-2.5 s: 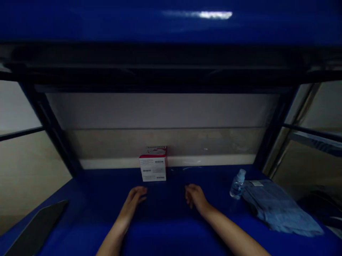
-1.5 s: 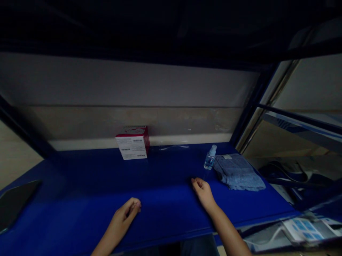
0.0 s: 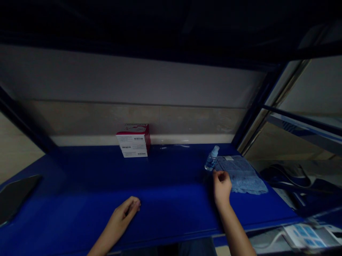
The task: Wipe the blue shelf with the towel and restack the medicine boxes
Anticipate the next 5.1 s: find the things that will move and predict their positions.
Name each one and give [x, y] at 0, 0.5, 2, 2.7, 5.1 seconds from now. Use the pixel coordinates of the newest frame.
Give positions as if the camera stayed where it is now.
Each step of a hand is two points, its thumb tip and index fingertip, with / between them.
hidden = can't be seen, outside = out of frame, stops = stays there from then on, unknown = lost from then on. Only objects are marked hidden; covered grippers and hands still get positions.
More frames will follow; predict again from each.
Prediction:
small clear spray bottle: [212, 159] [196, 168] hidden [145, 180] [116, 145]
blue towel: [242, 175] [242, 175] [242, 175] [242, 175] [234, 171]
left hand: [140, 204]/[140, 209] [144, 194]/[145, 198] [143, 204]/[144, 214] [143, 208]/[142, 221] unknown
right hand: [215, 171]/[216, 175] [191, 167]/[193, 166] unknown

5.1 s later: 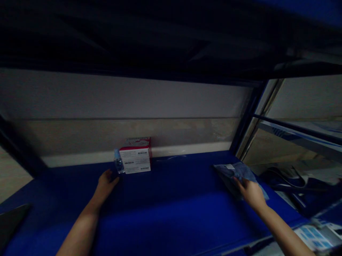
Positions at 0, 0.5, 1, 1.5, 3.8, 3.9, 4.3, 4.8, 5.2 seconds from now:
blue towel: [239, 178] [193, 150] [192, 189] [196, 192] [199, 199] [194, 197] [221, 182] [241, 178] [175, 173]
right hand: [233, 178]/[237, 186] [237, 132]/[229, 136] [220, 174]/[220, 168] [214, 179]/[211, 169] unknown

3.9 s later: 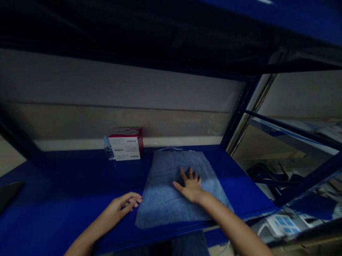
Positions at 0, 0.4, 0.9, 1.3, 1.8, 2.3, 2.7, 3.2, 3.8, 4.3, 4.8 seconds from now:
blue towel: [179, 186] [208, 175] [228, 172] [166, 165] [198, 162] [243, 189] [152, 218] [219, 210] [242, 205] [124, 220] [212, 169]
left hand: [138, 203]/[142, 201] [131, 204]/[134, 204] [134, 205]/[138, 210] [134, 206]/[138, 211] [134, 205]/[138, 207] [121, 198]/[123, 195] [109, 198]/[109, 195] [113, 200]/[112, 196] [115, 200]/[115, 196] [90, 205]/[90, 202] [89, 210]/[90, 207]
right hand: [177, 184]/[184, 170] [208, 170]/[212, 163] [210, 158]/[212, 157] [148, 164]/[148, 157] [200, 160]/[200, 156] [226, 185]/[229, 178] [149, 243]/[146, 214] [233, 220]/[251, 220] [230, 212]/[234, 205] [93, 238]/[111, 207] [208, 167]/[212, 163]

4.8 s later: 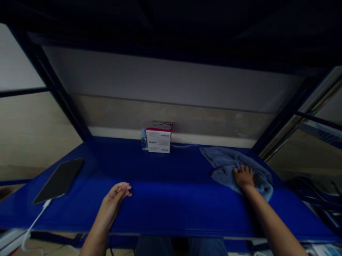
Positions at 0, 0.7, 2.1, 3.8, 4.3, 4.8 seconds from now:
blue towel: [238, 171] [150, 202] [113, 162] [213, 200] [212, 194] [216, 126]
left hand: [129, 187]/[128, 184] [148, 196]/[149, 185] [121, 162]/[120, 156] [196, 173]/[192, 164] [183, 158]/[180, 158] [184, 120]/[180, 116]
right hand: [235, 168]/[238, 164] [158, 187]/[152, 188] [212, 175]/[209, 175] unknown

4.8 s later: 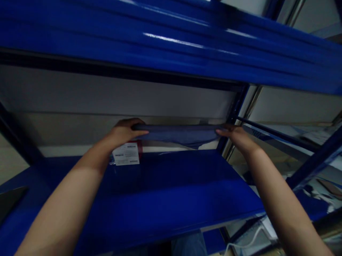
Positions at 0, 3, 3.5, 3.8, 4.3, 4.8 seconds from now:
small clear spray bottle: [112, 159] [112, 159] [132, 164] [144, 167] [165, 172] [198, 168]
blue towel: [182, 135] [218, 175] [222, 177] stops
left hand: [148, 133]/[145, 130] [111, 164]/[104, 165] unknown

